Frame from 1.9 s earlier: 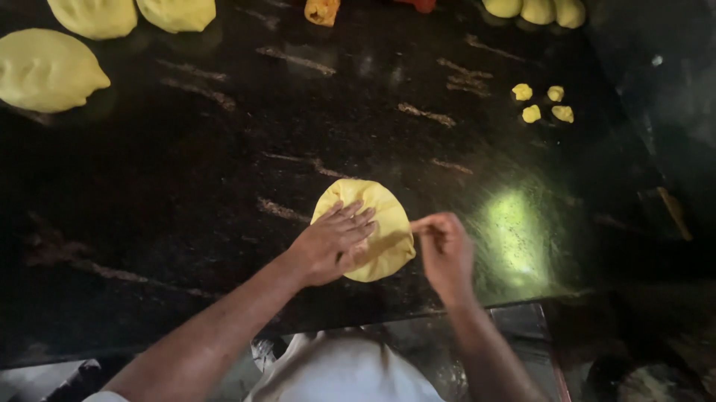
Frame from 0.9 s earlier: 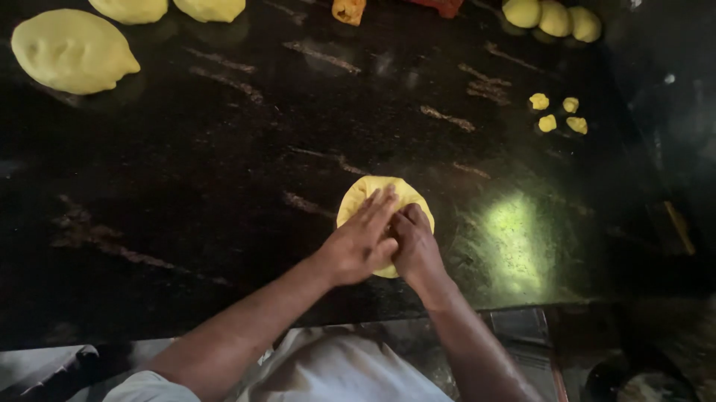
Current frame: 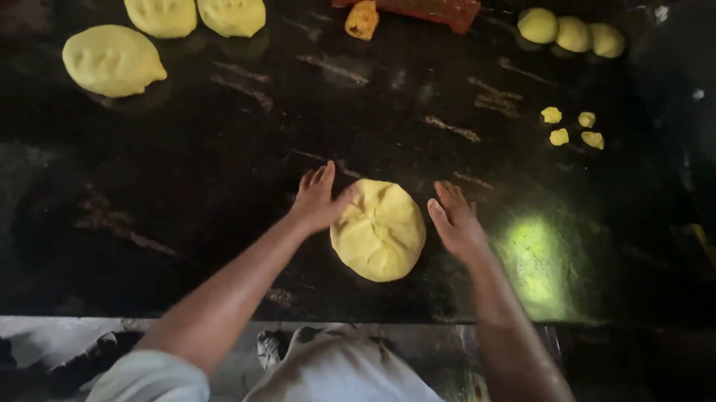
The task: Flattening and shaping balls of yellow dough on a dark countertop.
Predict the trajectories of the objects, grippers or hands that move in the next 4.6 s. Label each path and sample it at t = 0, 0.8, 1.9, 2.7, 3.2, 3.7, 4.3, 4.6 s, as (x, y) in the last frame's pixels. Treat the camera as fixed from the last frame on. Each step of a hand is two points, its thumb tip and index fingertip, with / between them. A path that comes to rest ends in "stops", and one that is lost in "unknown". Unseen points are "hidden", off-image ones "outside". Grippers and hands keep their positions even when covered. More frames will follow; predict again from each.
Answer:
pleated yellow dough round: (378, 230) (374, 242) (442, 132) (340, 63) stops
large pale yellow dough ball: (112, 60) (112, 60) (112, 60) (112, 60) (112, 60) (112, 60) (145, 61) (226, 85)
left hand: (357, 185)/(337, 158) (397, 211)/(394, 192) (414, 164)/(378, 19) (212, 243)/(178, 222) (104, 221)/(92, 196) (100, 105)/(75, 107) (140, 59)/(95, 18) (222, 83)/(192, 53)
right hand: (432, 201)/(431, 187) (418, 234)/(420, 217) (455, 167)/(489, 112) (336, 199)/(352, 161) (217, 285)/(206, 286) (259, 191)/(262, 160) (253, 192)/(258, 164) (266, 190)/(273, 156)

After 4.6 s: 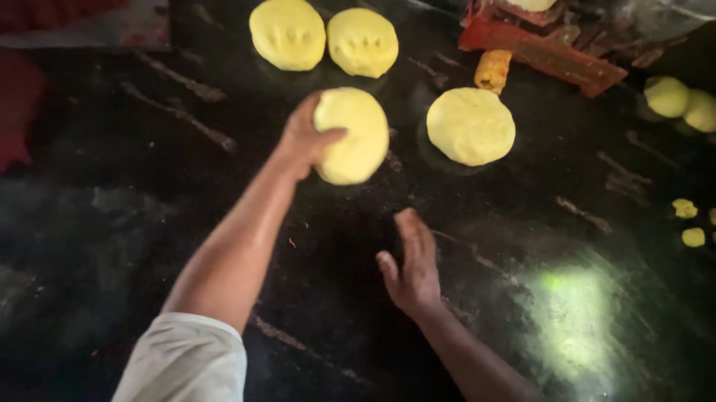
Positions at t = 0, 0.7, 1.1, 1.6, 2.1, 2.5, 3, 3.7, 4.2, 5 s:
large pale yellow dough ball: (350, 135) (409, 296) (406, 319) (414, 343) (418, 358) (410, 369) (424, 374) (398, 295) (403, 296) (412, 299)
left hand: (347, 132)/(317, 94) (375, 290)/(355, 248) (377, 264)/(379, 231) (354, 277)/(355, 231) (369, 315)/(367, 269) (385, 394)/(347, 345) (396, 395)/(366, 348) (346, 299)/(335, 270) (372, 289)/(363, 259) (421, 305)/(394, 252)
right hand: (376, 257)/(389, 222) (454, 251)/(425, 235) (465, 298)/(453, 271) (466, 310)/(439, 283) (461, 315)/(428, 289) (435, 323)/(397, 308) (454, 331)/(415, 309) (461, 259)/(435, 238) (474, 263)/(435, 242) (482, 273)/(457, 250)

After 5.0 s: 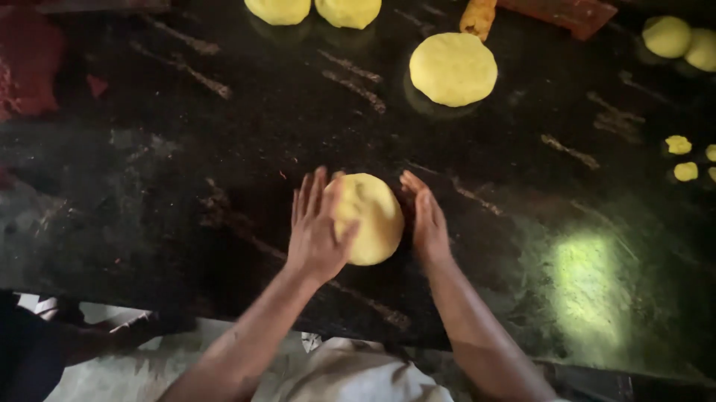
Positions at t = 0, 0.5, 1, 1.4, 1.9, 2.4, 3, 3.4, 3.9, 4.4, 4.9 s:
large pale yellow dough ball: (362, 219) (327, 213) (303, 213) stops
smaller yellow dough portion: (666, 37) (666, 37) (666, 37) (666, 37) (641, 24) (591, 94) (499, 222) (486, 227) (478, 227) (484, 241) (475, 233)
left hand: (358, 214)/(335, 170) (371, 243)/(364, 197) (445, 226)/(424, 192) (441, 231)/(425, 198) (396, 264)/(391, 246) (456, 232)/(441, 198) (434, 215)/(425, 196) (434, 217)/(421, 200) (434, 223)/(424, 207) (522, 241)/(518, 205) (469, 242)/(468, 208)
right hand: (423, 190)/(407, 175) (469, 302)/(461, 283) (532, 236)/(544, 199) (598, 85)/(627, 79) (647, 20)/(639, 15) outside (531, 241)/(526, 230) (646, 171)/(650, 159) (450, 272)/(459, 236) (499, 239)/(487, 223) (488, 245)/(483, 211)

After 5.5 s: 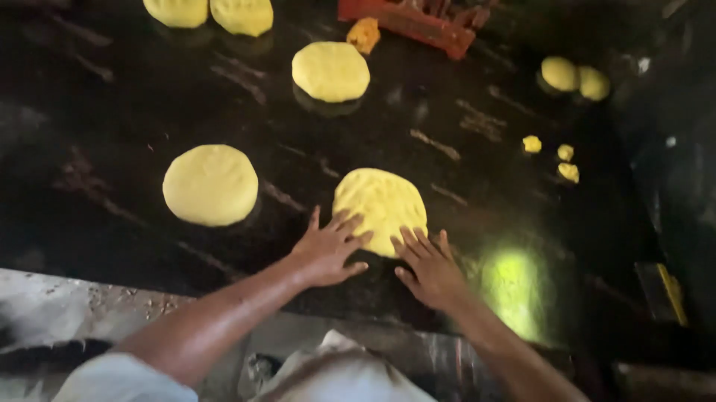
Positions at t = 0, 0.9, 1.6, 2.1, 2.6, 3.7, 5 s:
smaller yellow dough portion: (380, 212) (385, 222) (388, 228) (386, 223) (381, 234) (384, 214) (382, 239)
left hand: (367, 270)/(373, 232) (357, 278)/(354, 251) (339, 247)/(332, 221) (354, 202)/(344, 175) (394, 191)/(389, 179) (432, 300)/(415, 256) (348, 232)/(338, 218)
right hand: (399, 274)/(397, 239) (371, 267)/(368, 246) (352, 233)/(342, 211) (357, 211)/(358, 178) (407, 198)/(391, 187) (436, 266)/(424, 237) (348, 273)/(346, 271)

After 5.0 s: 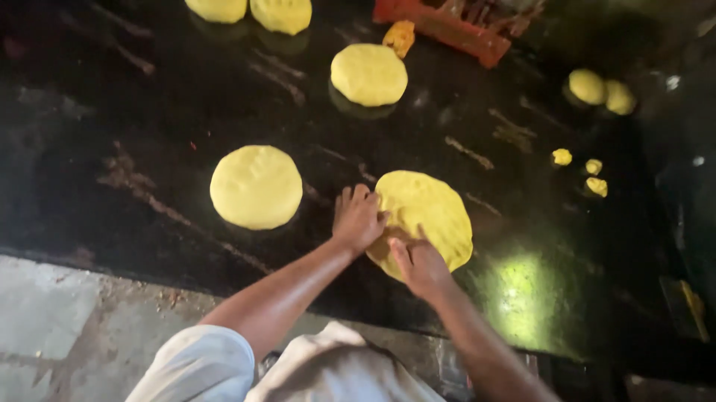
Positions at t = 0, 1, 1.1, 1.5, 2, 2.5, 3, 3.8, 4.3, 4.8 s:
smaller yellow dough portion: (418, 224) (415, 223) (411, 218) (419, 212) (416, 204) (426, 205) (427, 197) (441, 192) (458, 187) (466, 190)
left hand: (387, 215)/(377, 202) (368, 171)/(365, 170) (372, 169)/(366, 169) (372, 170)/(365, 158) (363, 193)/(365, 167) (346, 210)/(343, 187) (354, 209)/(349, 188) (395, 253)/(397, 218) (452, 281)/(447, 240) (474, 257)/(453, 234)
right hand: (385, 256)/(380, 254) (370, 205)/(378, 180) (392, 200)/(382, 192) (401, 190)/(407, 166) (388, 165)/(382, 170) (363, 199)/(369, 176) (377, 230)/(379, 206) (417, 273)/(424, 246) (457, 215)/(452, 202) (420, 175)/(410, 157)

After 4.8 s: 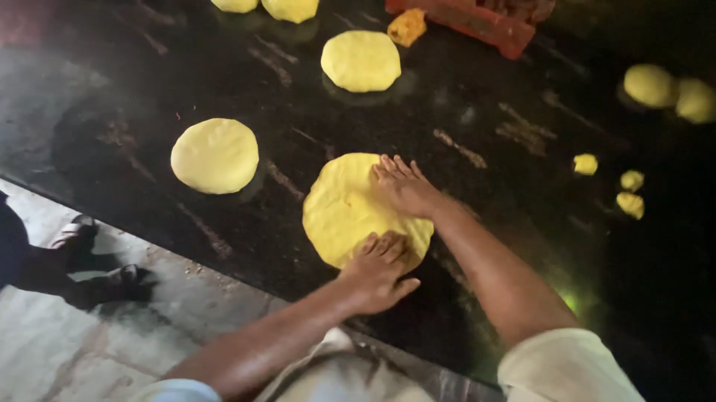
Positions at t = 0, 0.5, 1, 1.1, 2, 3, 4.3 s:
large pale yellow dough ball: (215, 155) (215, 155) (215, 155) (215, 155) (243, 198) (349, 220) (366, 239)
smaller yellow dough portion: (368, 213) (351, 206) (320, 202) (338, 207) (264, 208) (264, 208) (330, 230)
left hand: (413, 286)/(403, 256) (407, 273)/(399, 232) (335, 251)/(332, 212) (274, 221)/(265, 190) (185, 182)/(196, 160) (312, 184)/(330, 169) (367, 205)/(383, 185)
right hand: (380, 184)/(377, 163) (418, 199)/(405, 178) (408, 268)/(400, 232) (414, 252)/(405, 232) (268, 145)/(265, 135) (389, 202)/(384, 189) (396, 229)/(388, 203)

